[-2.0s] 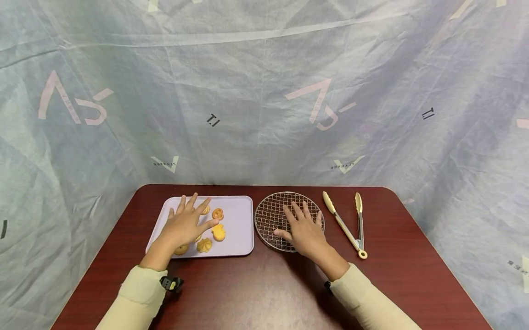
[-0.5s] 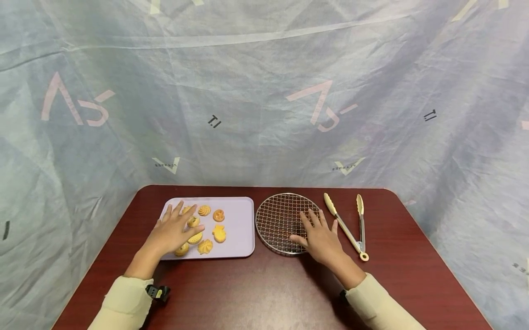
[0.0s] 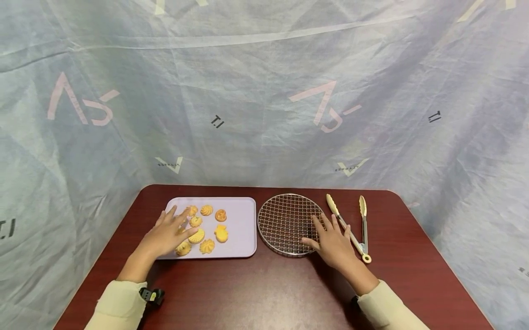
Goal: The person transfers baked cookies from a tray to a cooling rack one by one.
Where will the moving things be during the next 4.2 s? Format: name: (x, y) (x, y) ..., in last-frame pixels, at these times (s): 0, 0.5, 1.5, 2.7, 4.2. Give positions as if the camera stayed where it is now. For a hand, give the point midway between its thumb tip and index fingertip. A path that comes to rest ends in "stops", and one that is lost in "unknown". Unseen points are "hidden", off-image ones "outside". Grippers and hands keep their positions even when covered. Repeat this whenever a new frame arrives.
left hand: (192, 219) (180, 223) (163, 230) stops
right hand: (309, 228) (319, 228) (339, 230) (353, 232) (361, 226)

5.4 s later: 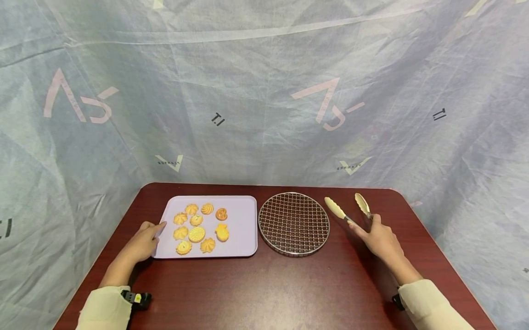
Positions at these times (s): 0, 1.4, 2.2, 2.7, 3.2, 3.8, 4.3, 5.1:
metal tongs with cream tips: (360, 223) (326, 225) (308, 230) (298, 233) (287, 236) (276, 237) (267, 238) (257, 239)
right hand: (363, 221) (328, 226) (308, 232) (298, 235) (288, 238) (277, 239) (268, 240) (258, 241)

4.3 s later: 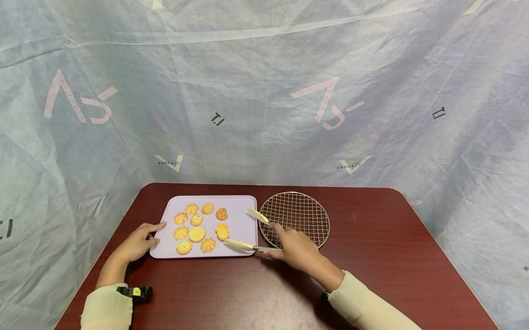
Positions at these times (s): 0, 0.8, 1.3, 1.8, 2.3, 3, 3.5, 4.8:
metal tongs with cream tips: (267, 237) (257, 238) (253, 237) (252, 239) (255, 238) (260, 237) (264, 236) (280, 233)
yellow pineapple-shaped cookie: (222, 232) (222, 232) (222, 232) (223, 230) (225, 229) (230, 227) (234, 225) (252, 219)
right hand: (269, 240) (258, 241) (254, 241) (253, 242) (256, 243) (261, 241) (265, 240) (282, 236)

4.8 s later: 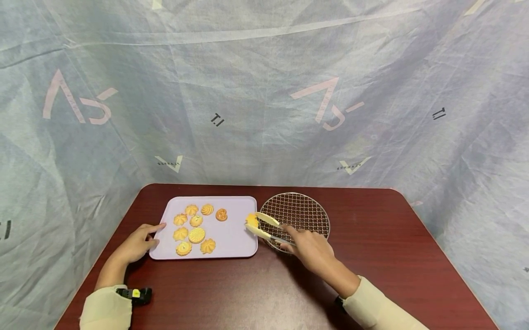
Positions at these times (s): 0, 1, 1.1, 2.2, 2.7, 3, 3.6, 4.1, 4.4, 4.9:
metal tongs with cream tips: (280, 234) (292, 230) (294, 230) (306, 226) (306, 226) (305, 226) (303, 225) (299, 224) (295, 226) (288, 227)
yellow pineapple-shaped cookie: (252, 220) (265, 214) (267, 214) (281, 211) stops
right hand: (282, 237) (295, 232) (296, 231) (308, 228) (307, 228) (307, 227) (305, 227) (300, 225) (297, 226) (290, 227)

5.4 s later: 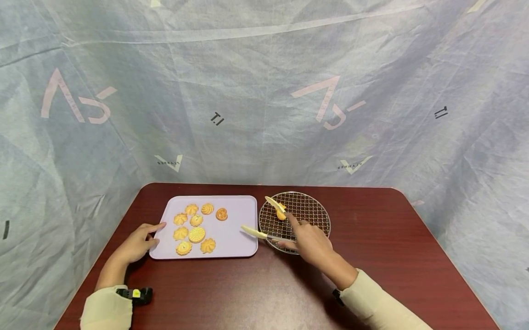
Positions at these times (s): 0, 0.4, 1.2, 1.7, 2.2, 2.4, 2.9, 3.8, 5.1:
metal tongs with cream tips: (282, 228) (277, 230) (271, 230) (266, 230) (260, 229) (257, 229) (252, 228) (245, 226) (248, 226)
right hand: (283, 229) (278, 231) (272, 231) (267, 231) (261, 230) (259, 229) (253, 229) (244, 227) (248, 228)

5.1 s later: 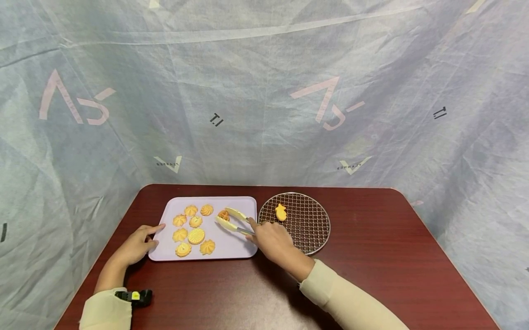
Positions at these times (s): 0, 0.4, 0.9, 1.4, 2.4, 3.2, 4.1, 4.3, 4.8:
metal tongs with cream tips: (247, 227) (250, 228) (255, 228) (259, 229) (273, 231) (291, 236) (300, 242) stops
round brown cookie: (224, 215) (227, 215) (231, 215) (235, 216) (248, 217) (264, 222) (273, 227) stops
right hand: (248, 229) (252, 230) (257, 231) (260, 232) (275, 234) (292, 239) (302, 244) stops

